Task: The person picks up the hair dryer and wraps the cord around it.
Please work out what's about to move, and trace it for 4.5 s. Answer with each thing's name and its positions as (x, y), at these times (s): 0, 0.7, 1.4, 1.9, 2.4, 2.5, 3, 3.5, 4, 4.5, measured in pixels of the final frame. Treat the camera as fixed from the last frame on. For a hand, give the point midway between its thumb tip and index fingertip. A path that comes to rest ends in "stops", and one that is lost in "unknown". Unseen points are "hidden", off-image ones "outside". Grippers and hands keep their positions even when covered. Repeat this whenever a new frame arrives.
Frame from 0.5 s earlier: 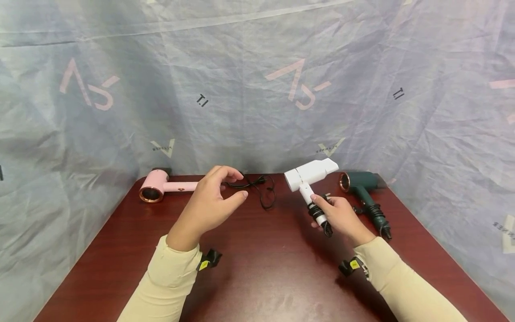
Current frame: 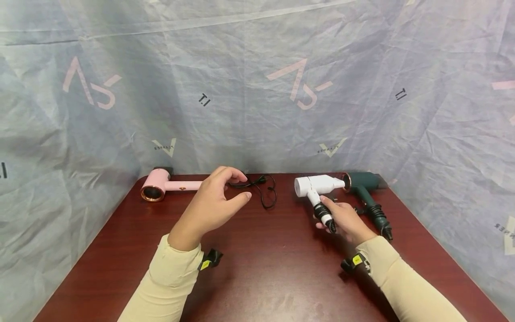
pink hair dryer with black cord: (167, 185) (167, 185) (171, 185) (171, 184) (168, 191) (169, 191) (169, 191) (180, 182) (211, 178) (218, 177)
left hand: (248, 188) (230, 195) (169, 184) (162, 185) (157, 193) (159, 196) (159, 199) (168, 184) (194, 173) (203, 166)
right hand: (322, 203) (320, 204) (319, 213) (322, 215) (326, 203) (325, 203) (324, 200) (308, 197) (284, 187) (300, 179)

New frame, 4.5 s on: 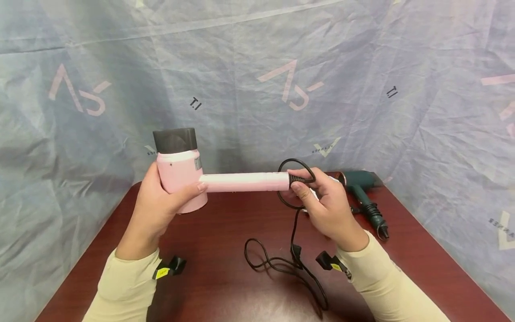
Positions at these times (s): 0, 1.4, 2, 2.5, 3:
pink hair dryer with black cord: (205, 182) (203, 160) (171, 146) (176, 149) (204, 165)
left hand: (194, 171) (195, 160) (161, 148) (166, 151) (187, 161)
right hand: (291, 181) (279, 196) (278, 198) (271, 214) (293, 195)

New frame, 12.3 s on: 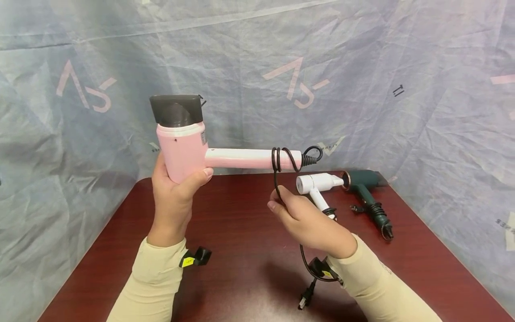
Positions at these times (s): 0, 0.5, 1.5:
right hand: (271, 205) (271, 220) (280, 235)

